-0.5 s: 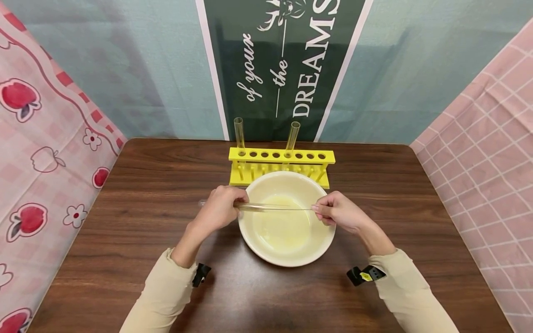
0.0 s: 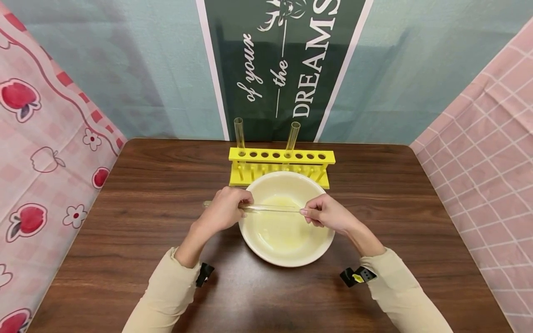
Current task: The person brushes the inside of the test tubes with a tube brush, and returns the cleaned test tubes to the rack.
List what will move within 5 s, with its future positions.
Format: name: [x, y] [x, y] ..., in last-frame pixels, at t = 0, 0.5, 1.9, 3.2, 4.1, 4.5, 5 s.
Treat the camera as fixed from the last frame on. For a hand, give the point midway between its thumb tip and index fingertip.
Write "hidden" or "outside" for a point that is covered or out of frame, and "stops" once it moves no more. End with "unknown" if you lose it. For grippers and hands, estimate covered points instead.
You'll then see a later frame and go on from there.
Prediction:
wire test tube brush: [265, 209] [264, 208] [269, 209] [274, 211] [276, 208] stops
clear glass test tube: [247, 207] [249, 206] [252, 209] [234, 211] stops
left hand: [250, 211] [253, 211] [250, 216] [230, 217] stops
right hand: [311, 219] [311, 220] [315, 211] [331, 217] [336, 210] stops

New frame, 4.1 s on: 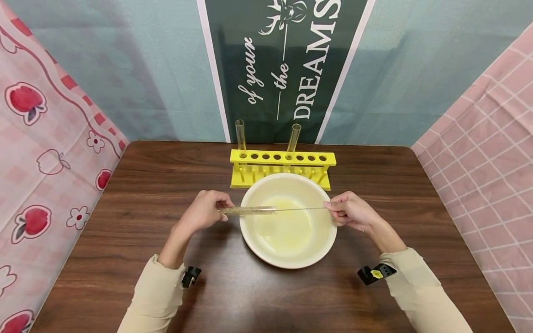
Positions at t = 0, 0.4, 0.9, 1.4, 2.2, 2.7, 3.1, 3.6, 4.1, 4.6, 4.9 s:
wire test tube brush: [277, 210] [279, 209] [281, 210] [282, 212] [288, 213] [291, 214] [295, 214] [299, 214] [304, 213] [322, 215] [323, 216]
clear glass test tube: [236, 211] [237, 210] [239, 211] [239, 212] [234, 214] [233, 213] [231, 212] [229, 210] [227, 208] [213, 201] [211, 193]
left hand: [233, 217] [234, 216] [233, 216] [229, 218] [225, 220] [224, 218] [223, 215] [221, 213] [217, 213] [202, 207] [205, 200]
right hand: [337, 212] [340, 211] [341, 214] [342, 217] [346, 219] [350, 222] [356, 222] [361, 220] [365, 220] [384, 225] [384, 226]

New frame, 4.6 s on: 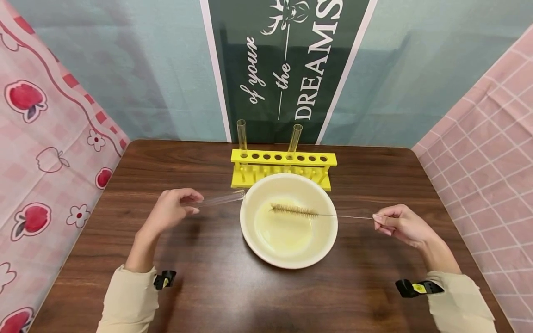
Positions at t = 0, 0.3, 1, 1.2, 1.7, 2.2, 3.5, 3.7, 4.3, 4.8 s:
clear glass test tube: [213, 201] [212, 193] [226, 165] [228, 157] [241, 145] [257, 131] [255, 141] [255, 144] stops
left hand: [202, 206] [206, 200] [227, 178] [230, 171] [244, 157] [260, 141] [259, 146] [259, 148] [258, 151] [259, 154]
right hand: [385, 226] [385, 227] [378, 225] [378, 227] [379, 229] [379, 231] [376, 234] stops

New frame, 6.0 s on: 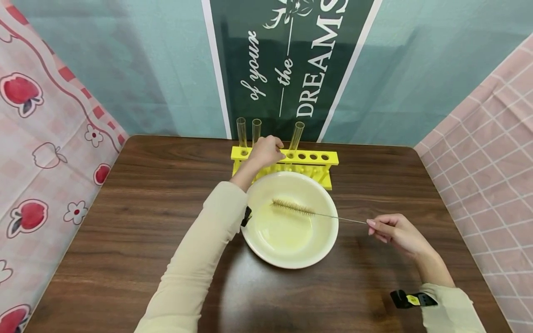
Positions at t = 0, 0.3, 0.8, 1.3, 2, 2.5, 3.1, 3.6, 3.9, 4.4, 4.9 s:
clear glass test tube: [294, 146] [294, 146] [295, 146] [294, 146] [294, 137] [293, 125] [280, 127] [247, 149] [235, 161] [228, 181] [226, 192]
left hand: [290, 151] [296, 147] [299, 147] [299, 150] [301, 141] [300, 133] [279, 140] [243, 157] [231, 168] [224, 187] [223, 197]
right hand: [379, 231] [379, 231] [378, 230] [377, 231] [377, 229] [375, 227] [378, 229] [378, 226] [375, 221] [369, 218] [369, 213]

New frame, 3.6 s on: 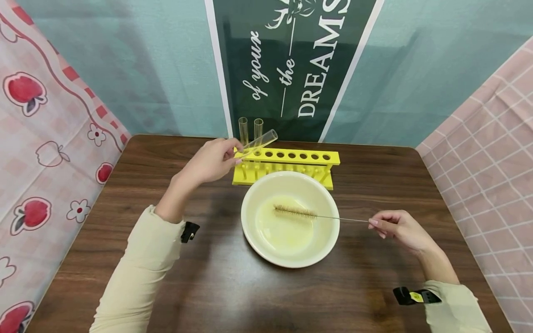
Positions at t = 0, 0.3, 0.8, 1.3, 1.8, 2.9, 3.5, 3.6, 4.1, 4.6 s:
wire test tube brush: [322, 216] [321, 211] [318, 208] [317, 206] [320, 210] [327, 199] [322, 200] [322, 202] [321, 205] [318, 205]
clear glass test tube: [249, 148] [237, 160] [230, 181] [227, 192] [227, 194] [234, 197] [233, 198] stops
left hand: [245, 157] [232, 168] [226, 187] [225, 196] [223, 199] [232, 203] [238, 203] stops
right hand: [379, 226] [376, 221] [371, 218] [370, 213] [374, 212] [390, 204] [383, 206] [383, 208] [380, 210] [378, 209]

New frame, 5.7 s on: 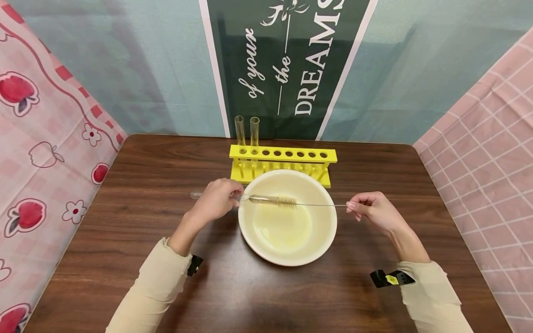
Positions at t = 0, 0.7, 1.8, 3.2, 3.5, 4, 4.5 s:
wire test tube brush: [300, 203] [291, 198] [268, 199] [266, 200] [264, 200] [265, 202] [270, 201]
clear glass test tube: [235, 197] [244, 195] [256, 197] [255, 197] [253, 198] stops
left hand: [244, 201] [256, 199] [270, 203] [255, 198] [253, 200] [252, 204] [253, 208]
right hand: [354, 209] [346, 202] [320, 213] [315, 215] [314, 212] [317, 212] [322, 209]

